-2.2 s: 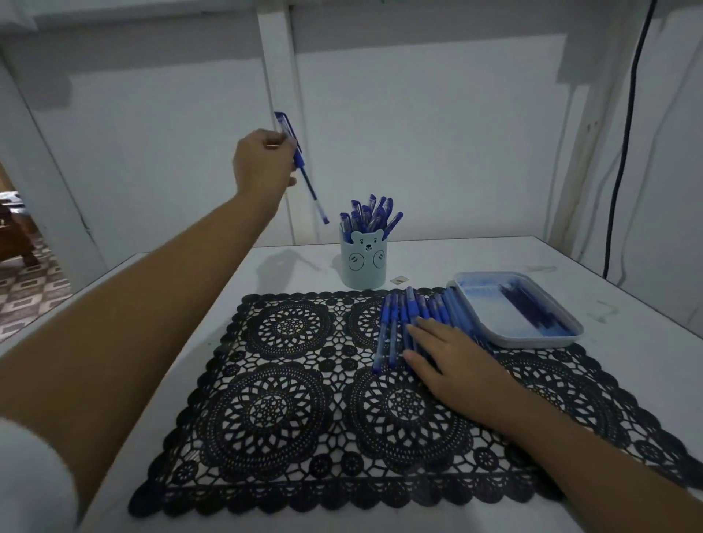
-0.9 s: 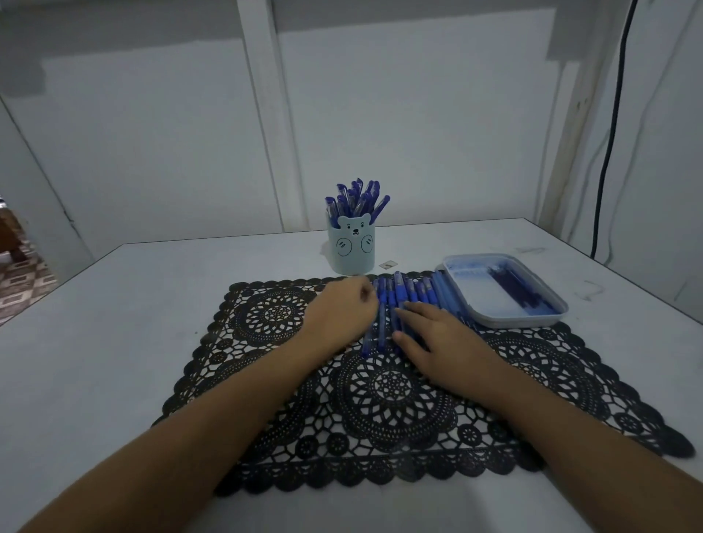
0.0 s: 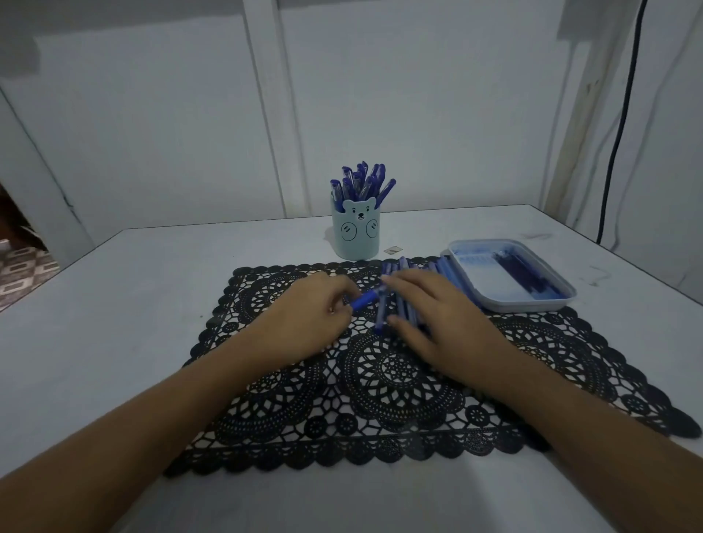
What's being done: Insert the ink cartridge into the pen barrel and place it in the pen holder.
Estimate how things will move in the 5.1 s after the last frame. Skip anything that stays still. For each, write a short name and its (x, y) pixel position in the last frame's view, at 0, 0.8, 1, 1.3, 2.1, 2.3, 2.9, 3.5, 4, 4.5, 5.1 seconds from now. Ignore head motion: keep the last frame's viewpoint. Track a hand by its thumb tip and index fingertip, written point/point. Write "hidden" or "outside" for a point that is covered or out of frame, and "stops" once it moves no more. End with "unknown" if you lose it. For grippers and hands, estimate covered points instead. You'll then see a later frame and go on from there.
blue gel pen: (356, 304) (359, 341) (345, 324) (353, 326) (360, 340) (360, 336) (358, 334) (345, 315) (356, 330) (343, 314) (345, 316)
clear blue pen cap: hidden (392, 341) (406, 325) (412, 332) (432, 358) stops
empty translucent ink cartridge: hidden hidden hidden hidden hidden hidden hidden (376, 300) (392, 320) (468, 284) hidden
small silver pen tip: hidden hidden (382, 319) (386, 320) (397, 325) (400, 326) (401, 323) (400, 356) hidden hidden hidden
left hand: (354, 302)/(364, 295) (357, 341)/(354, 342) (344, 327)/(342, 329) (350, 329)/(349, 327) (353, 334)/(358, 343) (351, 332)/(358, 338) (350, 331)/(357, 341) (338, 316)/(345, 327) (348, 330)/(354, 338) (336, 318)/(340, 327) (338, 316)/(342, 329)
right hand: (387, 317)/(381, 282) (367, 349)/(377, 346) (398, 314)/(387, 314) (380, 310)/(392, 335) (386, 328)/(395, 329) (384, 340)/(391, 327) (397, 313)/(395, 316) (386, 362)/(374, 344) (390, 319)/(383, 318) (483, 267)/(484, 268) (523, 274)/(528, 279)

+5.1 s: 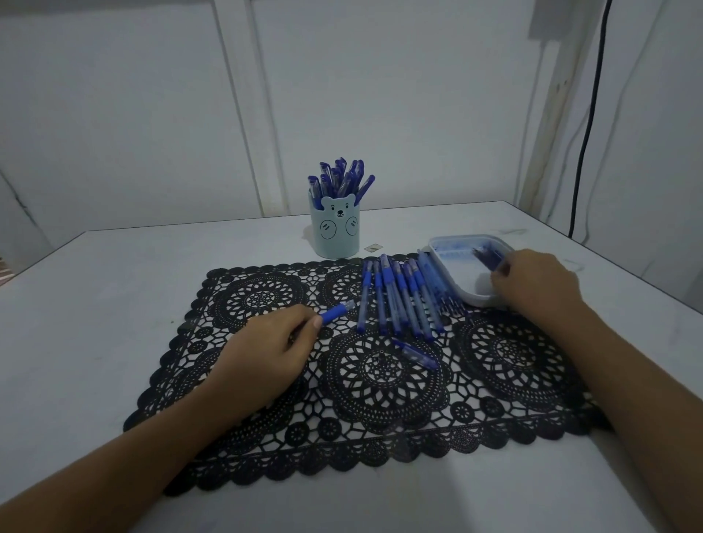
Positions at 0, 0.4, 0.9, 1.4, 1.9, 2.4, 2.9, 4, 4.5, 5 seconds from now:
blue ink cartridge: hidden hidden (485, 268) (471, 246) (433, 259) (430, 265) (428, 258) (419, 266) (406, 277) (366, 299)
left hand: (319, 317)/(323, 330) (322, 318)/(323, 332) (321, 323)/(325, 331) (320, 322)/(325, 330) (325, 323)/(335, 324) (323, 320)/(333, 322) (327, 323)/(335, 322) (327, 319)/(337, 319) (327, 322)/(338, 324) (327, 323)/(336, 325)
right hand: (501, 268)/(506, 274) (507, 281)/(516, 273) (506, 281)/(509, 273) (492, 259)/(489, 255) (393, 275)/(395, 274) (391, 278)/(395, 275) (394, 281)/(395, 276) (391, 281)/(387, 272) (377, 285)/(362, 270) (365, 314)/(359, 288)

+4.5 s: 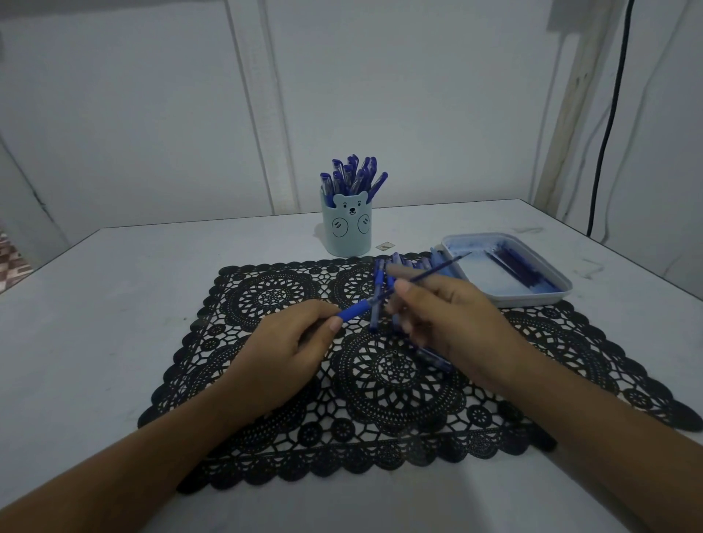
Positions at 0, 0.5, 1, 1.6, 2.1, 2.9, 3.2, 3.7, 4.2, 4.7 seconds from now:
blue gel pen: (346, 314) (346, 315) (346, 315) (356, 329) (359, 332) (357, 323) (351, 320) (355, 322) stops
clear blue pen cap: (434, 358) (434, 358) (434, 358) (434, 358) (434, 358) (434, 358) (420, 348) (426, 303) (416, 302) (398, 313)
blue ink cartridge: (422, 276) (380, 298) hidden hidden hidden hidden hidden hidden hidden hidden
small silver pen tip: hidden hidden (400, 294) (391, 320) (397, 323) (396, 316) (389, 310) (394, 312) hidden hidden
left hand: (341, 322)/(352, 323) (340, 322)/(349, 324) (339, 322)/(349, 326) (349, 332)/(357, 330) (351, 333)/(358, 329) (348, 325)/(353, 323) stops
right hand: (392, 284)/(376, 268) (379, 314)/(373, 287) (401, 291)/(395, 289) (384, 297)/(389, 316) (385, 303)/(396, 329) (398, 296)/(417, 328) (404, 350)/(412, 337) (404, 300)/(404, 300) (402, 289)/(400, 304) (386, 309)/(376, 312)

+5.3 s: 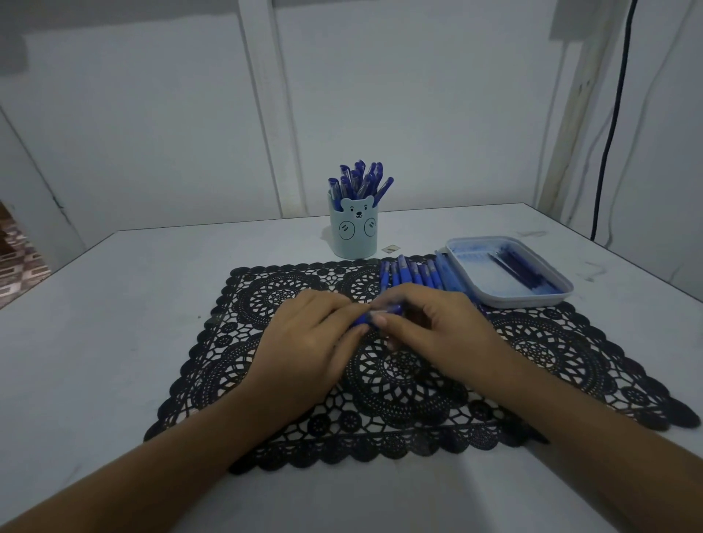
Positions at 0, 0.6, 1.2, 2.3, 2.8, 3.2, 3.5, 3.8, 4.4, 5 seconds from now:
blue gel pen: (361, 319) (315, 121) (350, 178) hidden hidden hidden hidden hidden hidden hidden
blue gel pen: (384, 285) (384, 285) (384, 285) (358, 284) (360, 332) (359, 340) (354, 337) (344, 326) (356, 331) (353, 325)
clear blue pen cap: (386, 312) (300, 77) hidden hidden hidden hidden hidden hidden hidden hidden
clear blue pen cap: hidden hidden hidden (369, 257) (382, 286) (394, 314) (405, 339) (412, 345) (429, 359) (429, 359)
left hand: (361, 323)/(362, 305) (308, 99)/(304, 81) (355, 146)/(354, 160) (362, 290)/(353, 295) (351, 333)/(358, 335) (346, 343)/(359, 346) (344, 334)/(355, 339) (349, 332)/(346, 328) (347, 329)/(351, 334) (345, 324)/(352, 329)
right hand: (370, 316)/(362, 307) (400, 311)/(394, 281) (400, 312)/(394, 280) (409, 299)/(407, 283) (390, 334)/(381, 313) (376, 345)/(381, 352) (373, 342)/(376, 326) (398, 303)/(392, 322) (387, 314)/(392, 338) (387, 316)/(381, 314)

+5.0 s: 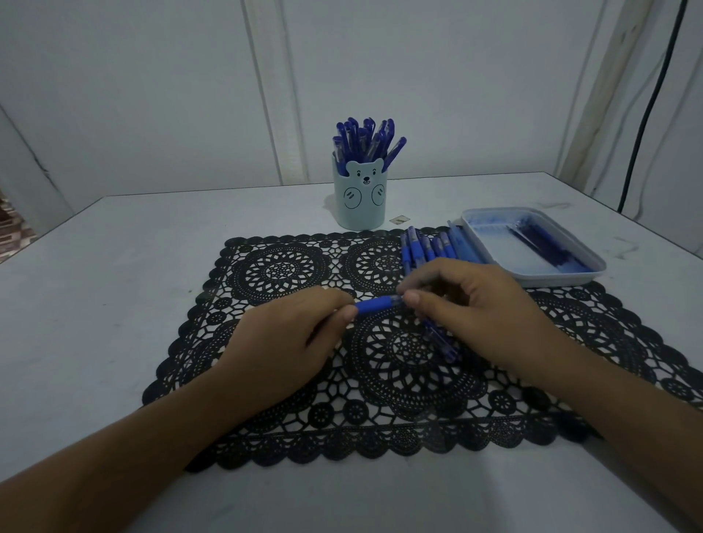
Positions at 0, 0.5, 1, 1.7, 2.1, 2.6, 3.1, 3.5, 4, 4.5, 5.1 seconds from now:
blue gel pen: (361, 307) (362, 310) (351, 297) (349, 293) (349, 293) (339, 286) (343, 290) (343, 291) (350, 294) stops
blue ink cartridge: hidden hidden hidden hidden hidden hidden (530, 240) (528, 244) (451, 211) (466, 239) (439, 261)
empty translucent ink cartridge: hidden hidden (398, 285) (394, 278) (422, 269) (475, 254) hidden hidden hidden hidden hidden
small silver pen tip: (404, 298) (406, 301) (435, 269) hidden hidden hidden hidden hidden hidden hidden hidden
left hand: (352, 304)/(358, 308) (353, 306)/(359, 309) (342, 296)/(348, 302) (341, 293)/(348, 297) (344, 299)/(349, 296) (333, 295)/(340, 292) (335, 300)/(343, 294) (336, 302)/(344, 296) (343, 307)/(353, 299) (343, 303)/(355, 296) (347, 304)/(358, 295)
right hand: (399, 295)/(394, 293) (396, 295)/(397, 308) (422, 271)/(418, 267) (418, 280)/(412, 274) (452, 254)/(449, 259) (484, 250)/(491, 252) (557, 232)/(562, 237) (553, 259)/(562, 252) (456, 230)/(442, 209) (424, 254)/(430, 251) (402, 283)/(394, 269)

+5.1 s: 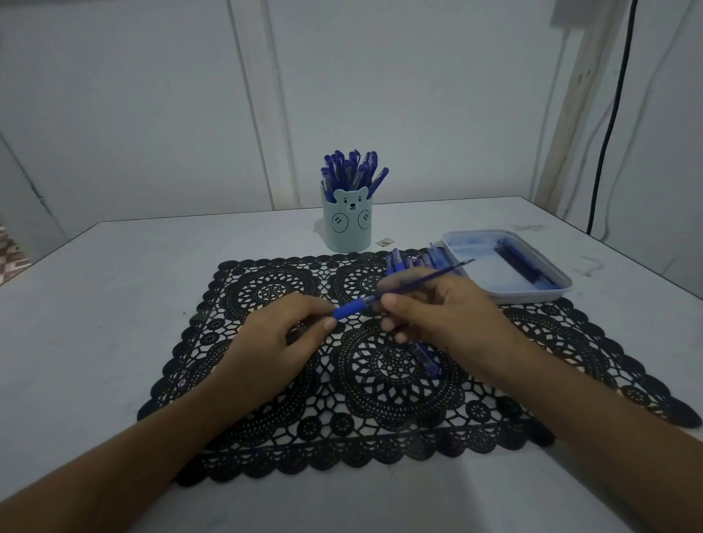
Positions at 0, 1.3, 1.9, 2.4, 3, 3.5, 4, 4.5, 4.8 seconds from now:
blue gel pen: (338, 313) (337, 314) (349, 328) (350, 329) (351, 332) (343, 322) (352, 328) (346, 339) (346, 338)
clear blue pen cap: (427, 359) (427, 359) (427, 359) (427, 359) (420, 349) (414, 342) (404, 319) (389, 334) (388, 334)
small silver pen tip: hidden (397, 292) (390, 319) (389, 323) (390, 327) (387, 314) hidden hidden hidden
left hand: (333, 322)/(344, 313) (331, 322)/(342, 315) (342, 332)/(350, 324) (343, 333)/(351, 324) (344, 333)/(350, 325) (337, 328)/(342, 321) (343, 331)/(348, 324) (336, 332)/(348, 335) (336, 332)/(349, 333)
right hand: (384, 301)/(376, 289) (387, 292)/(385, 288) (380, 301)/(393, 328) (375, 308)/(390, 331) (379, 321)/(387, 332) (394, 340)/(407, 334) (376, 320)/(373, 323) (366, 337)/(363, 331) (366, 335)/(366, 329)

